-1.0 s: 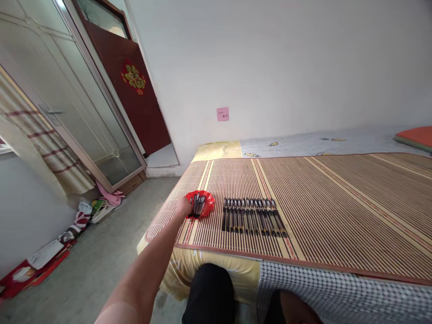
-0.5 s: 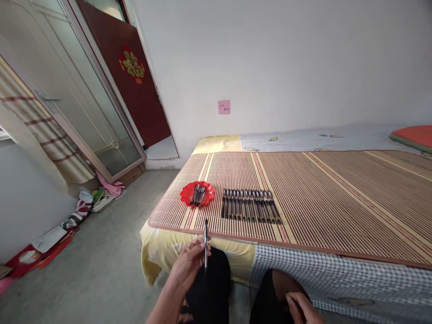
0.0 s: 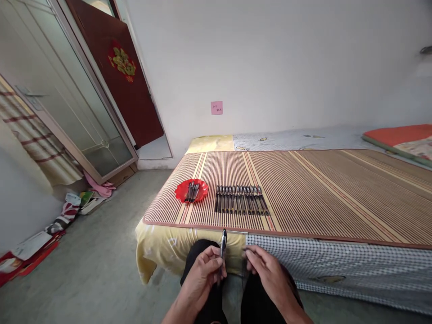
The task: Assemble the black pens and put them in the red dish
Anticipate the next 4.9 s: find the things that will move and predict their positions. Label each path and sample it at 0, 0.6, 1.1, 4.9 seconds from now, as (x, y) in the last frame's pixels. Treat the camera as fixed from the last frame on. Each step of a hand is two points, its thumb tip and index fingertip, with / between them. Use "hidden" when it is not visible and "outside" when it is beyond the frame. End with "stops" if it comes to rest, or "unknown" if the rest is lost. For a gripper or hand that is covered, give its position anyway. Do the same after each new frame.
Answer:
black pen: (223, 249) (238, 272) (212, 249) hidden
black pen cap: hidden (267, 235) (294, 238) (266, 188)
left hand: (224, 259)/(219, 255) (240, 273)/(233, 279) (213, 251)/(214, 253) unknown

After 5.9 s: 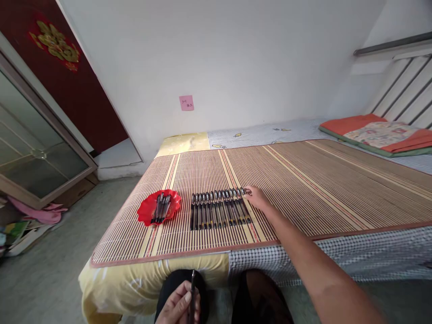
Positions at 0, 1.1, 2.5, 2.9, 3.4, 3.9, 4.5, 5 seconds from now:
black pen: (192, 293) (220, 319) outside (254, 273) (248, 290) (245, 291) (247, 276) (252, 206)
left hand: (193, 290)/(194, 292) (221, 310)/(221, 315) (228, 319)/outside (225, 317)/outside (250, 306)/(238, 302) (249, 300)/(242, 301) (235, 293)/(236, 294) (191, 278)/(193, 275)
right hand: (246, 194)/(243, 187) (221, 292)/(221, 297) (230, 296)/(225, 300) (265, 259)/(256, 255) (252, 272)/(244, 270) (245, 270)/(239, 270) (242, 247)/(241, 252) (246, 193)/(251, 198)

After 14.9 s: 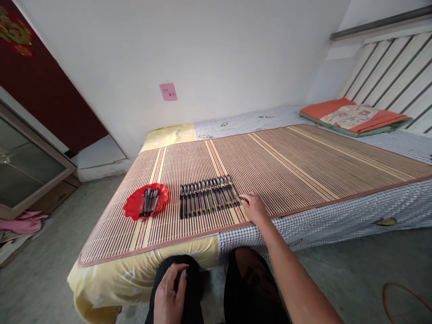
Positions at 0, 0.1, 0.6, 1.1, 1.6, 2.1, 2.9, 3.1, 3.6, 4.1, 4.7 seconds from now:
black pen: hidden hidden hidden hidden hidden hidden hidden hidden hidden (142, 195) (216, 268)
left hand: (185, 271)/(187, 269) (185, 271)/(188, 269) (185, 271)/(188, 269) (185, 271)/(188, 268) (185, 272)/(188, 269) (183, 268)/(187, 266) (197, 283)/(202, 287) (189, 281)/(195, 280) unknown
right hand: (244, 199)/(239, 196) (243, 199)/(239, 196) (242, 199)/(239, 197) (242, 200)/(239, 197) (244, 199)/(239, 198) (246, 199)/(241, 197) (230, 287)/(226, 291) (228, 267)/(223, 267) (223, 283)/(223, 283) (223, 280)/(223, 279) (227, 253)/(220, 260)

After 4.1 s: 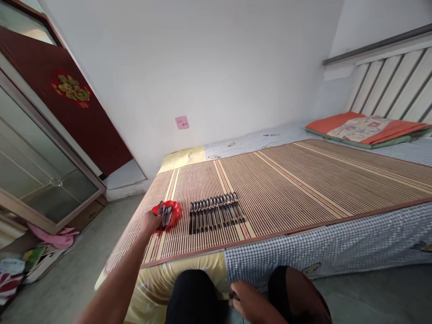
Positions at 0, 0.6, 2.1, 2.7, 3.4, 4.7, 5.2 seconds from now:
black pen: (160, 211) (221, 280) (221, 268) (223, 270) (223, 270) (219, 267) (223, 269)
left hand: (168, 213)/(161, 217) (222, 288)/(222, 294) (220, 271)/(221, 274) (220, 272)/(222, 276) (221, 271)/(222, 275) (222, 271)/(219, 271) (227, 281)/(219, 279)
right hand: (234, 304)/(234, 302) (232, 267)/(227, 275) (244, 194)/(244, 194) (240, 192)/(243, 194) (242, 195)/(241, 195) (227, 237)/(227, 240) (221, 256)/(226, 260)

